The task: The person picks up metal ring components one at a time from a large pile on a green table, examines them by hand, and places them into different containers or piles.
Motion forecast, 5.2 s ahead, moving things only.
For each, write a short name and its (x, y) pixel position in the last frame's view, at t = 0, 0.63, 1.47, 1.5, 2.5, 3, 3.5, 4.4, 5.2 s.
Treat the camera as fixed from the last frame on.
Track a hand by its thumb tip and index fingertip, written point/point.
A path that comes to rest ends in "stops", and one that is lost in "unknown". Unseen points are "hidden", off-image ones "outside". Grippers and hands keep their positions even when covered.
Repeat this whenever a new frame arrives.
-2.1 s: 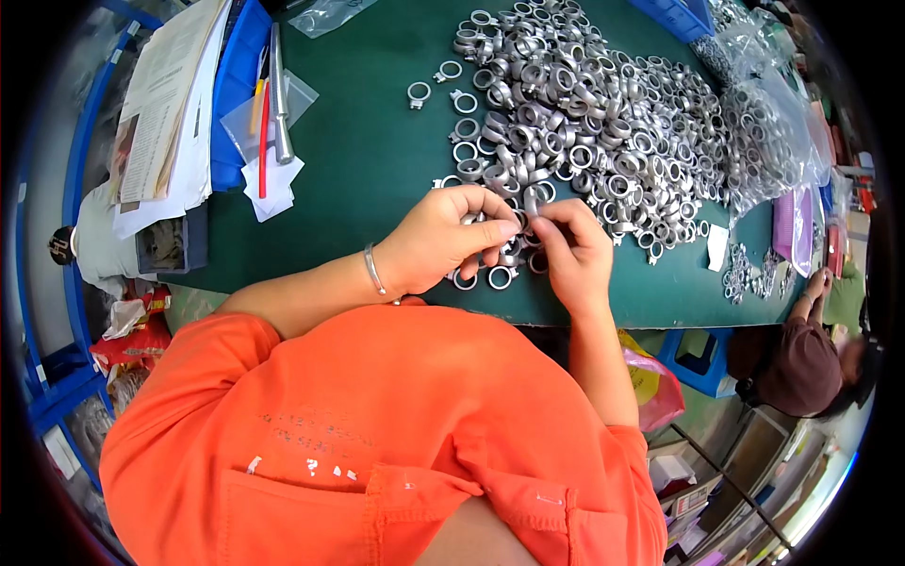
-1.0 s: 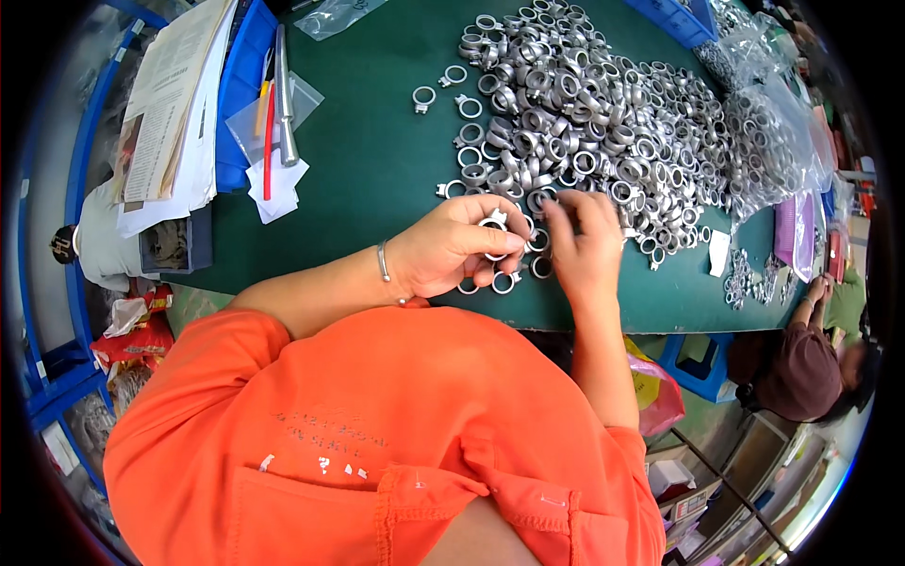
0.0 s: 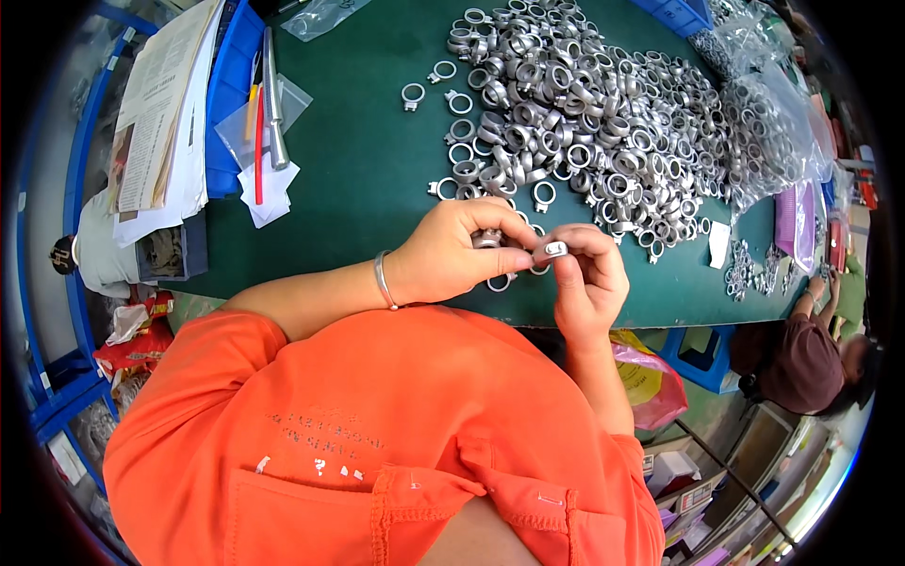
silver metal ring: (549, 252) (477, 253) hidden hidden hidden hidden hidden hidden hidden
silver metal ring: (543, 194) (545, 201) (536, 236) (536, 238) hidden hidden hidden hidden hidden
handful of silver metal rings: (486, 239) (474, 245) (481, 235) (481, 236) (486, 240) (484, 243) (468, 215) (483, 236) (612, 292)
left hand: (524, 267)/(533, 255) (503, 220)/(507, 223) (521, 254)/(526, 244) (522, 255)/(528, 243) (527, 241)/(524, 249) (522, 262)/(525, 253) (505, 228)/(505, 215) (522, 251)/(524, 247) (551, 240)/(558, 218)
right hand: (557, 253)/(556, 237) (548, 214)/(551, 204) (557, 238)/(548, 214) (552, 241)/(541, 215) (543, 263)/(562, 248) (556, 237)/(553, 229) (557, 237)/(557, 230) (548, 240)/(542, 227) (645, 269)/(622, 265)

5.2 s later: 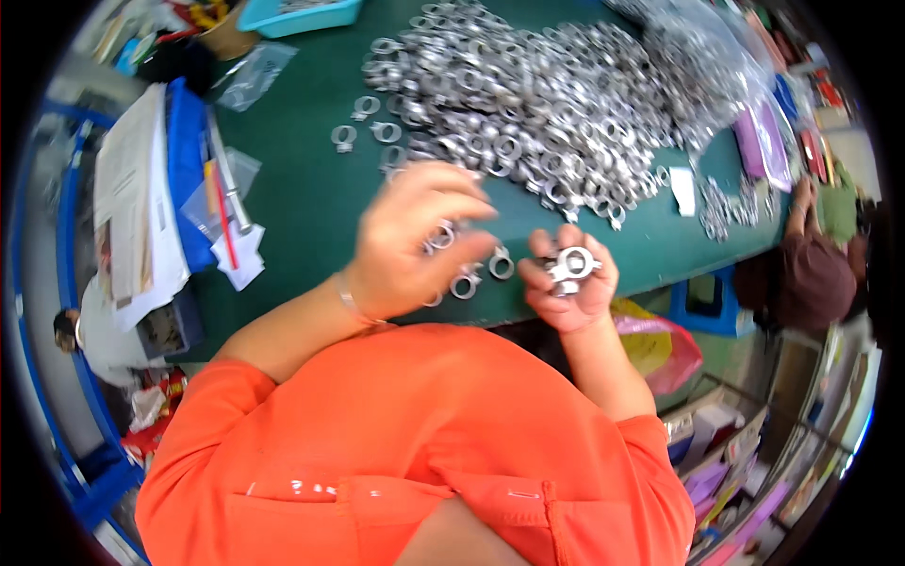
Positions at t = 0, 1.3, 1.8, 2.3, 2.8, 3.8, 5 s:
silver metal ring: hidden (500, 257) (499, 252) (473, 252) hidden hidden hidden
silver metal ring: hidden hidden hidden (508, 214) (495, 243) (482, 233) hidden
handful of silver metal rings: hidden hidden hidden hidden (444, 243) (432, 261) (422, 273)
left hand: (482, 236)/(482, 214) (479, 272)/(477, 257) (478, 244)/(492, 237) (467, 243)/(465, 240) (478, 250)/(476, 243) (469, 235)/(467, 239) (442, 231)/(441, 240)
right hand: (598, 235)/(571, 239) (506, 273)/(512, 268) (506, 277)/(508, 272) (513, 229)/(518, 223) (490, 253)/(497, 246) (483, 240)/(494, 226) (482, 259)/(485, 248)

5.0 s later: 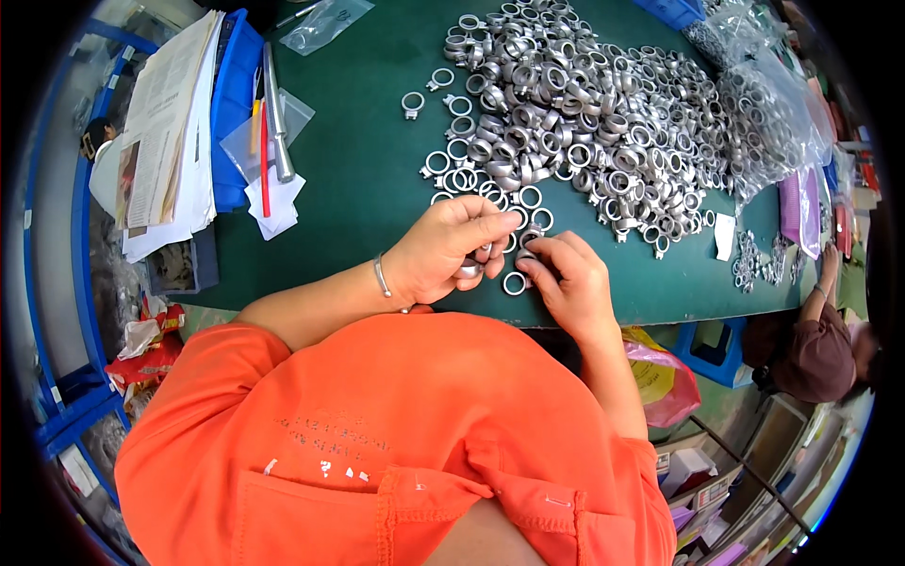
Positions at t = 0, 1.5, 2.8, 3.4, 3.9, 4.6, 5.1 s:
silver metal ring: (542, 219) (542, 219) (543, 220) (542, 247) (542, 256) hidden hidden
silver metal ring: (529, 198) (529, 198) (529, 198) (529, 198) (529, 198) (529, 197) (532, 236)
handful of silver metal rings: (475, 260) (480, 230) (485, 267) (482, 259) (491, 254) (456, 225) (480, 232)
left hand: (507, 223)/(502, 231) (512, 239)/(510, 228) (509, 232)/(521, 248) (524, 249)/(526, 252) (520, 268)/(525, 261) (493, 212)/(487, 216) (519, 237)/(517, 236)
right hand: (530, 260)/(537, 250) (545, 243)/(557, 246) (553, 228)/(559, 208) (547, 252)/(551, 246) (557, 253)/(540, 237) (547, 215)/(542, 204) (540, 252)/(536, 244)

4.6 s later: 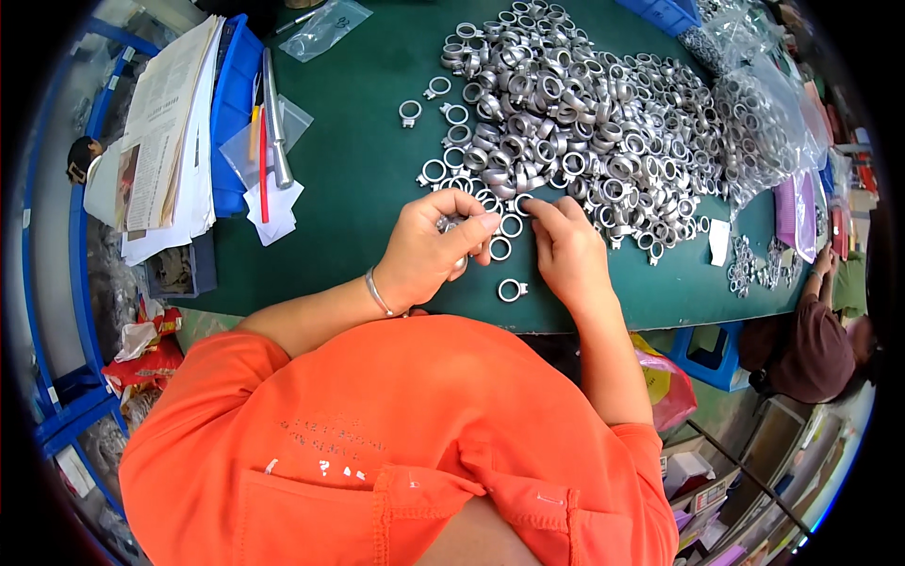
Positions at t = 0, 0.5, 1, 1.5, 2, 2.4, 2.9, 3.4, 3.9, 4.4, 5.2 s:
silver metal ring: (525, 205) (528, 245) (524, 250) (526, 246) (532, 250) (548, 249) (518, 260) (516, 266) hidden hidden hidden
handful of silver metal rings: (452, 233) (476, 241) (474, 257) (474, 257) (482, 254) (476, 260) (479, 245) (483, 253) (473, 283) (443, 274) (462, 269)
left hand: (488, 221)/(483, 225) (515, 246)/(513, 244) (515, 241)/(513, 254) (514, 242)/(513, 252) (515, 262)/(516, 256) (515, 247)/(515, 252) (513, 253)/(519, 253) (509, 259)/(513, 250) (489, 230)/(515, 261) (472, 237)/(474, 244) (483, 237)/(484, 238)
right hand: (542, 223)/(538, 212) (535, 260)/(531, 252) (528, 271)/(527, 258) (525, 267)/(530, 260) (557, 241)/(536, 243) (543, 252)/(551, 243) (521, 281)/(538, 260) (507, 281)/(524, 270) (544, 264)/(539, 228) (522, 263)/(532, 253) (564, 237)/(553, 229)

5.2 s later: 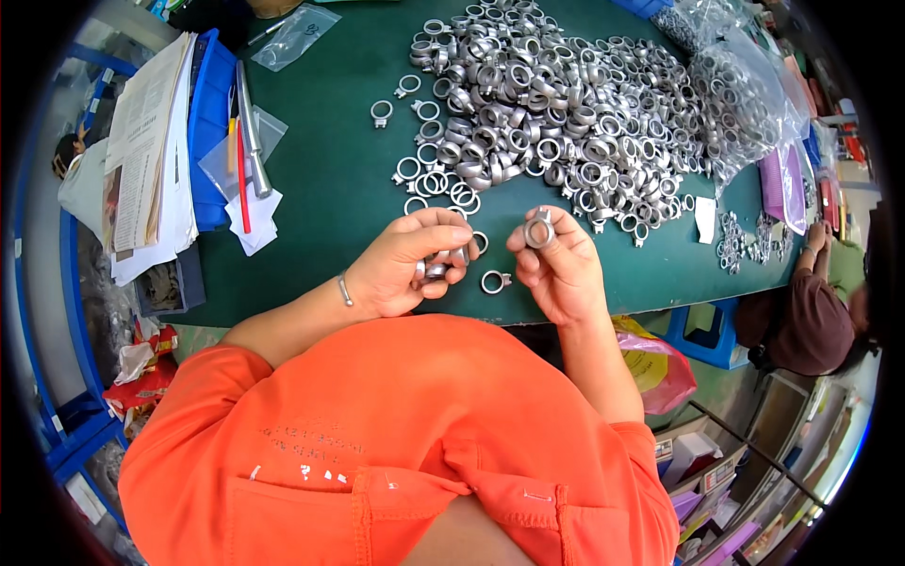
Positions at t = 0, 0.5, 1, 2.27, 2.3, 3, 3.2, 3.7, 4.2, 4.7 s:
handful of silver metal rings: (441, 263) (472, 235) (664, 353) hidden hidden hidden hidden hidden hidden hidden
silver metal ring: hidden hidden hidden (561, 240) (561, 240) (541, 240) (519, 245) (527, 246) (529, 248) (489, 228)
left hand: (460, 229)/(461, 231) (507, 230)/(507, 218) (485, 186)/(488, 184) (535, 244)/(544, 238) (538, 243)/(547, 238) (525, 232)/(537, 236) (505, 220)/(523, 223) (514, 253)/(525, 236) (514, 254)/(526, 244) (508, 229)/(514, 245)
right hand: (543, 224)/(530, 217) (542, 206)/(504, 193) (685, 350)/(682, 338) (563, 260)/(576, 222) (562, 260)/(566, 221) (535, 268)/(539, 254) (516, 275)/(528, 249) (529, 254)/(538, 243) (527, 255)/(542, 242) (551, 211)/(563, 213)

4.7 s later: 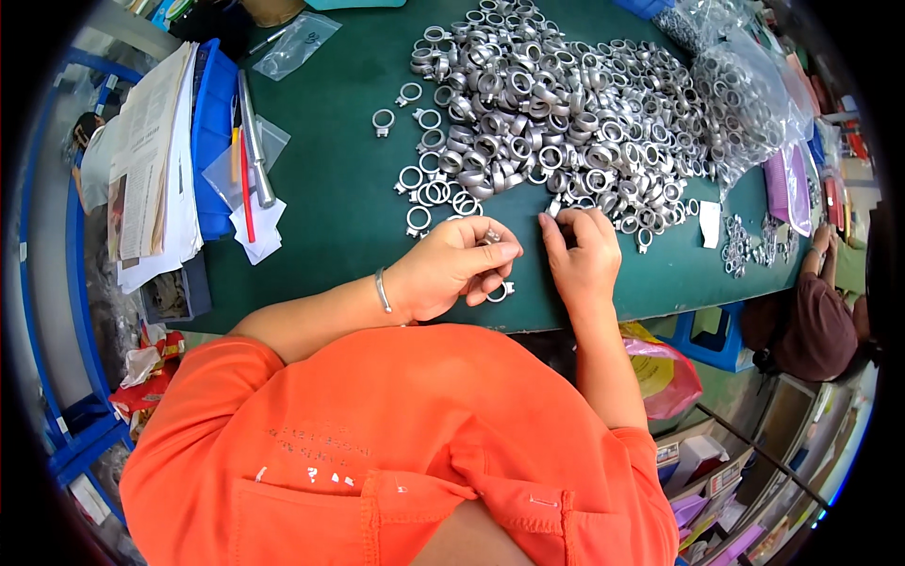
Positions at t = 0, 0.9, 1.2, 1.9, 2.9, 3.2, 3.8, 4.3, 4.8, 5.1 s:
silver metal ring: (562, 238) (543, 241) (540, 253) hidden hidden hidden hidden hidden hidden hidden
silver metal ring: hidden hidden (573, 214) (561, 246) (540, 261) hidden hidden hidden hidden hidden
silver metal ring: hidden hidden hidden (575, 220) (575, 220) (577, 224) (531, 248) (537, 258) (511, 277) (507, 282)
silver metal ring: hidden hidden hidden hidden (604, 244) (604, 244) (604, 244) (604, 244) (605, 244) (575, 245)
left hand: (510, 239)/(517, 254) (510, 239)/(510, 230) (515, 249)/(519, 247) (518, 248)/(519, 250) (521, 259)/(529, 249) (515, 254)/(515, 264) (522, 268)/(523, 259) (525, 277)/(530, 257) (511, 246)/(516, 262) (517, 258)/(518, 265)
right hand: (555, 218)/(567, 220) (542, 267)/(572, 229) (539, 274)/(574, 238) (569, 243)/(576, 238) (530, 270)/(556, 254) (573, 236)/(584, 229) (563, 242)/(560, 224) (543, 257)/(553, 247) (599, 246)/(612, 226) (569, 257)/(574, 247)

